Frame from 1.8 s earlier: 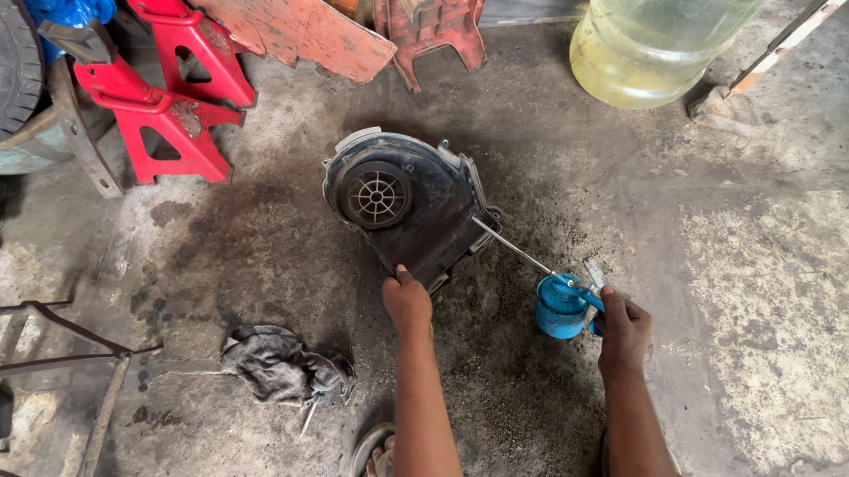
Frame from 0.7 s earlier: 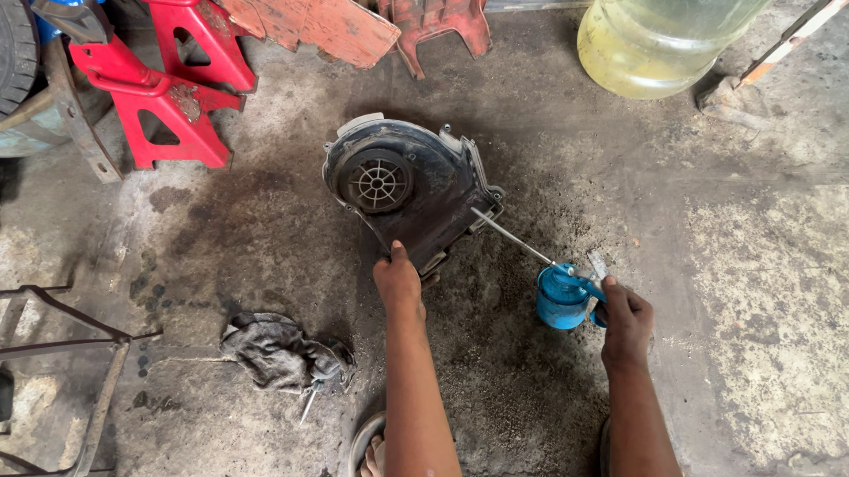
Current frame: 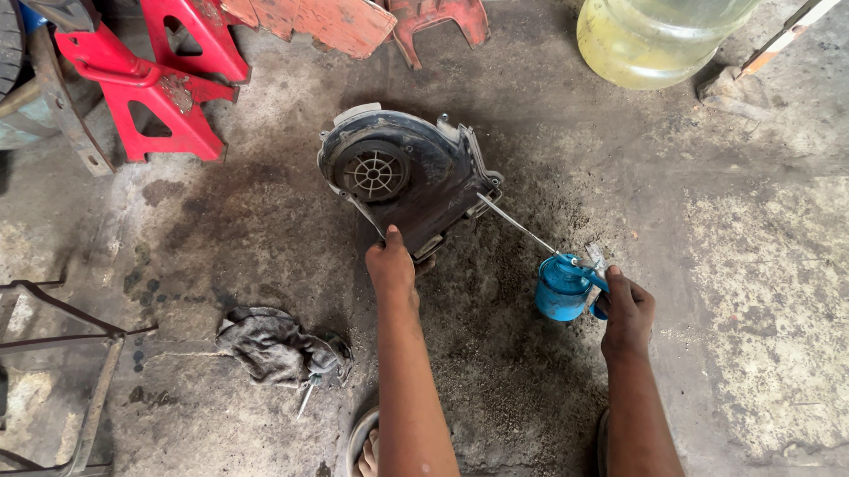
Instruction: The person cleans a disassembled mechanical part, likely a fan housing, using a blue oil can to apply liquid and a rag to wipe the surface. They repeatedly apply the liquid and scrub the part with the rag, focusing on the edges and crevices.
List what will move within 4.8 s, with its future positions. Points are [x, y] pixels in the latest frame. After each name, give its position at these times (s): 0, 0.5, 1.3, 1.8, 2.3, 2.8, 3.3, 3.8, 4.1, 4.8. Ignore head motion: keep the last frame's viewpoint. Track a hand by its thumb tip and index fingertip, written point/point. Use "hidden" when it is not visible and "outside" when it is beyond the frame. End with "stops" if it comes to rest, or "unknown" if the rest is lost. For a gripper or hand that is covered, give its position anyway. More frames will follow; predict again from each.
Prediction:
black and grey fan housing: [406, 184] [406, 184] [405, 185] [404, 186] [404, 187] [414, 215] stops
blue oil can: [562, 288] [563, 288] [564, 287] [562, 287] [562, 286] [600, 265] [608, 279] stops
dirty grey rag: [280, 347] [280, 347] [280, 347] [280, 347] [280, 347] [280, 347] [245, 342] [248, 343] [272, 352] [404, 304]
left hand: [391, 226]/[408, 236] [391, 228]/[406, 241] [391, 234]/[406, 249] [390, 235]/[406, 246] [390, 238]/[405, 252] [376, 281]/[362, 290] [312, 347]/[277, 342] [295, 339]/[294, 349] [321, 348]/[296, 369] [376, 266]/[382, 263]
right hand: [615, 270]/[601, 286] [613, 270]/[602, 293] [617, 268]/[601, 281] [613, 267]/[597, 279] [613, 268]/[596, 280] [651, 275]/[624, 286] [689, 295]/[700, 303] [683, 279]/[695, 276] [691, 281]/[698, 275] [514, 268]/[518, 247]

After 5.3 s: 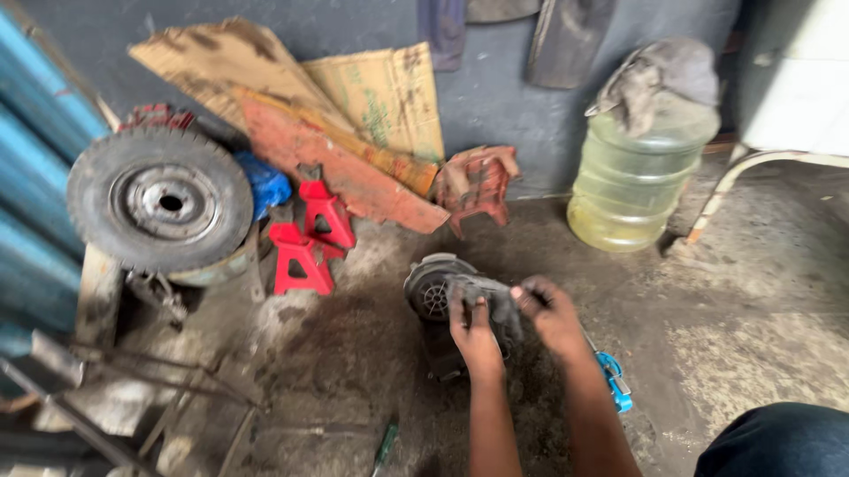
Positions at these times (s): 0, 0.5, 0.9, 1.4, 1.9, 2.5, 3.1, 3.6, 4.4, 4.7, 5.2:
black and grey fan housing: [440, 307] [440, 307] [440, 307] [440, 307] [440, 307] [451, 284] [447, 275] stops
dirty grey rag: [486, 302] [543, 323] [546, 324] [547, 306] [595, 289] [504, 311] [508, 317] [491, 318] [492, 321] stops
left hand: [479, 300]/[463, 285] [469, 286]/[465, 273] [533, 305]/[529, 300] [529, 288]/[532, 298] [596, 316]/[600, 307] [448, 327]/[427, 346] [464, 336]/[443, 347] stops
right hand: [515, 291]/[518, 294] [534, 287]/[534, 295] [539, 286]/[539, 293] [565, 278]/[559, 287] [601, 287]/[601, 276] [512, 332]/[509, 316] [518, 341]/[511, 324] [509, 339]/[488, 326] [512, 343]/[498, 337] [507, 345]/[495, 337] [517, 344]/[508, 337]

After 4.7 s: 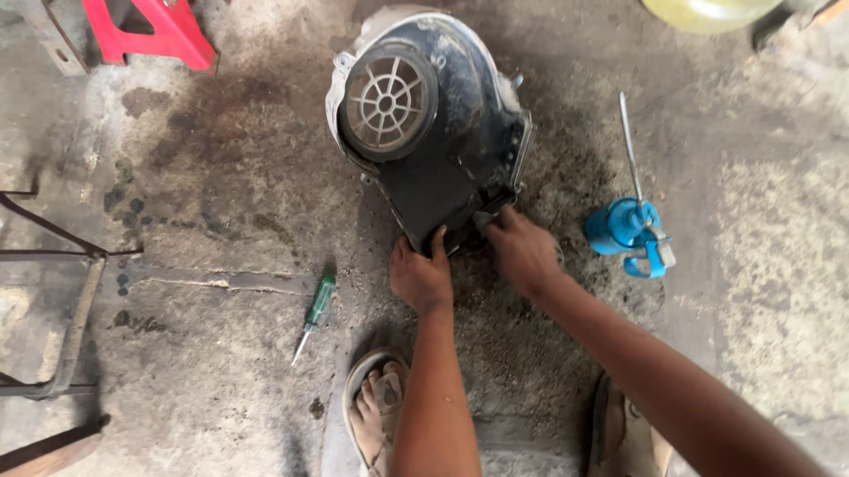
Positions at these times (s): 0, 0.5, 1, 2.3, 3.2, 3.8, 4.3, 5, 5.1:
black and grey fan housing: [430, 130] [425, 132] [429, 128] [434, 133] [431, 127] [437, 143] [469, 105] [494, 64] [490, 63]
dirty grey rag: [487, 220] [495, 216] [478, 234] [483, 237] [485, 226] [503, 222] [516, 211] [488, 218] [475, 244]
left hand: [443, 226]/[406, 236] [440, 227]/[407, 239] [442, 226]/[408, 238] [444, 230]/[408, 243] [444, 226]/[412, 238] [406, 156]/[378, 164] [418, 138]/[384, 97] [441, 105]/[419, 77] [437, 99]/[409, 72]
right hand: [504, 244]/[488, 229] [518, 241]/[503, 227] [492, 260]/[483, 242] [497, 258]/[494, 248] [499, 248]/[484, 226] [506, 245]/[506, 231] [517, 241]/[517, 214] [481, 239]/[485, 223] [472, 258]/[472, 251]

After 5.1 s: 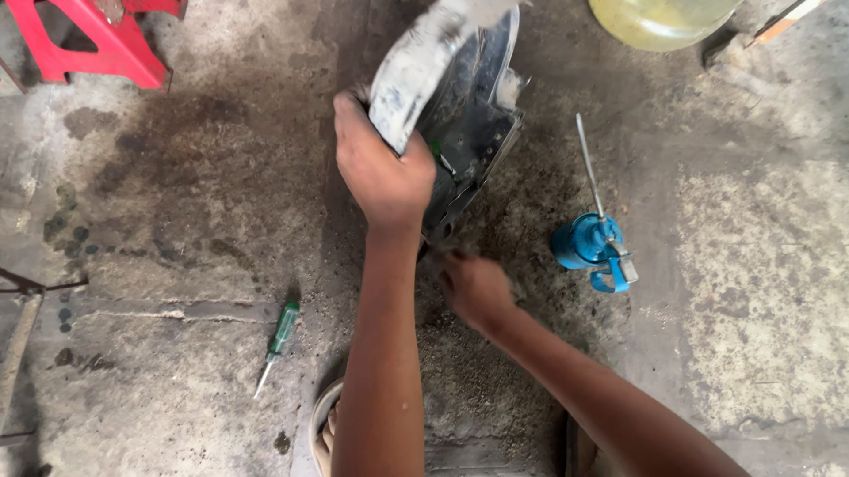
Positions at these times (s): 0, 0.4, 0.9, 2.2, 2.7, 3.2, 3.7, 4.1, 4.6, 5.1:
black and grey fan housing: [448, 111] [462, 109] [461, 109] [464, 107] [471, 106] [472, 102] [475, 107] [474, 110] [472, 108] [481, 108]
dirty grey rag: [443, 261] [502, 284] [445, 243] [502, 290] [499, 282] [491, 269] [491, 281] [506, 279] [446, 250] [449, 242]
left hand: [398, 125]/[367, 98] [415, 123]/[370, 79] [414, 122]/[378, 81] [416, 121]/[379, 79] [421, 119]/[385, 75] [420, 118]/[390, 72] [424, 117]/[395, 78] [424, 120]/[393, 76] [424, 111]/[393, 73] [430, 117]/[399, 71]
right hand: [441, 276]/[440, 267] [436, 284]/[441, 280] [445, 259]/[441, 239] [441, 261]/[441, 246] [427, 283]/[433, 265] [425, 278]/[435, 270] [415, 285]/[416, 272] [438, 271]/[436, 259] [441, 252]/[443, 239] [422, 240]/[436, 228]

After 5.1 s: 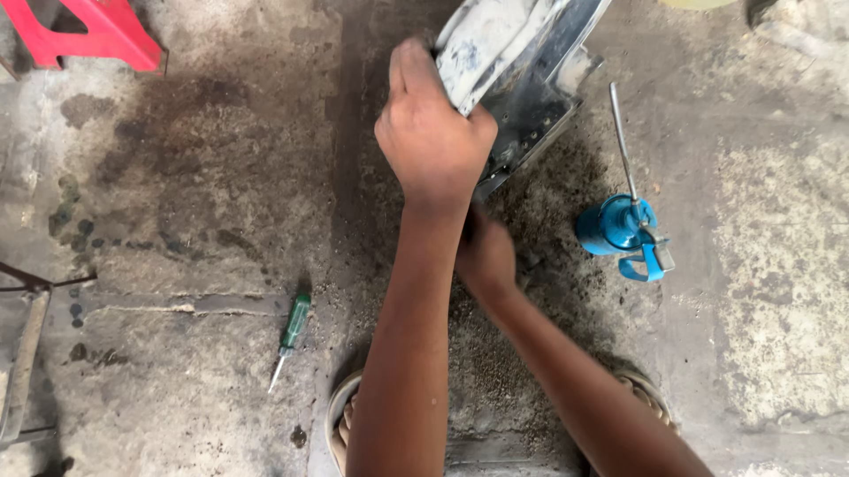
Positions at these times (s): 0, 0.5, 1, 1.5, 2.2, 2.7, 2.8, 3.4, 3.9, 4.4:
dirty grey rag: [471, 225] [513, 278] [466, 252] [464, 237] [456, 241] [464, 245] [472, 222] [473, 237] [512, 192] [504, 201]
left hand: [453, 91]/[417, 38] [449, 95]/[417, 45] [444, 94]/[414, 47] [445, 85]/[417, 39] [440, 79]/[411, 31] [451, 90]/[419, 39] [447, 88]/[419, 45] [455, 91]/[423, 42] [448, 90]/[420, 43] [440, 85]/[414, 39]
right hand: [442, 225]/[457, 210] [435, 257]/[442, 258] [456, 249]/[447, 230] [444, 250]/[450, 223] [444, 262]/[445, 254] [446, 261]/[454, 257] [472, 242]/[470, 231] [461, 253]/[467, 242] [509, 200]/[509, 187] [507, 200]/[499, 182]

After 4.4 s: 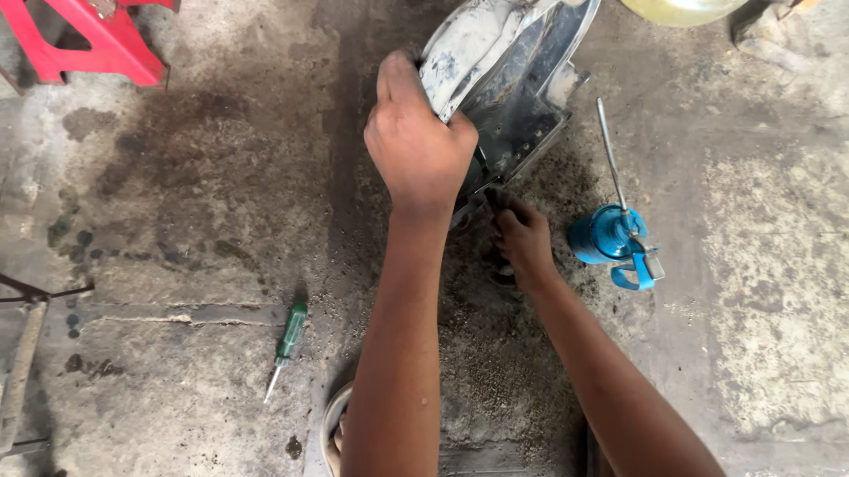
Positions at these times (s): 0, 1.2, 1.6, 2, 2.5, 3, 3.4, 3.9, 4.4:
black and grey fan housing: [499, 93] [490, 101] [492, 100] [485, 103] [468, 120] [471, 119] [475, 118] [473, 121] [482, 114]
dirty grey rag: [499, 212] [454, 250] [501, 267] [498, 274] [458, 244] [443, 246] [443, 244] [458, 242] [442, 255]
left hand: [434, 101]/[408, 58] [434, 103]/[401, 56] [430, 97]/[397, 55] [417, 96]/[383, 48] [406, 97]/[372, 52] [399, 92]/[377, 56] [406, 93]/[378, 51] [403, 96]/[379, 60] [423, 92]/[388, 45]
right hand: [502, 211]/[494, 193] [455, 269]/[439, 244] [444, 260]/[434, 240] [426, 280]/[416, 271] [450, 259]/[442, 226] [435, 271]/[429, 226] [441, 262]/[437, 254] [458, 263]/[452, 227] [436, 271]/[427, 257]

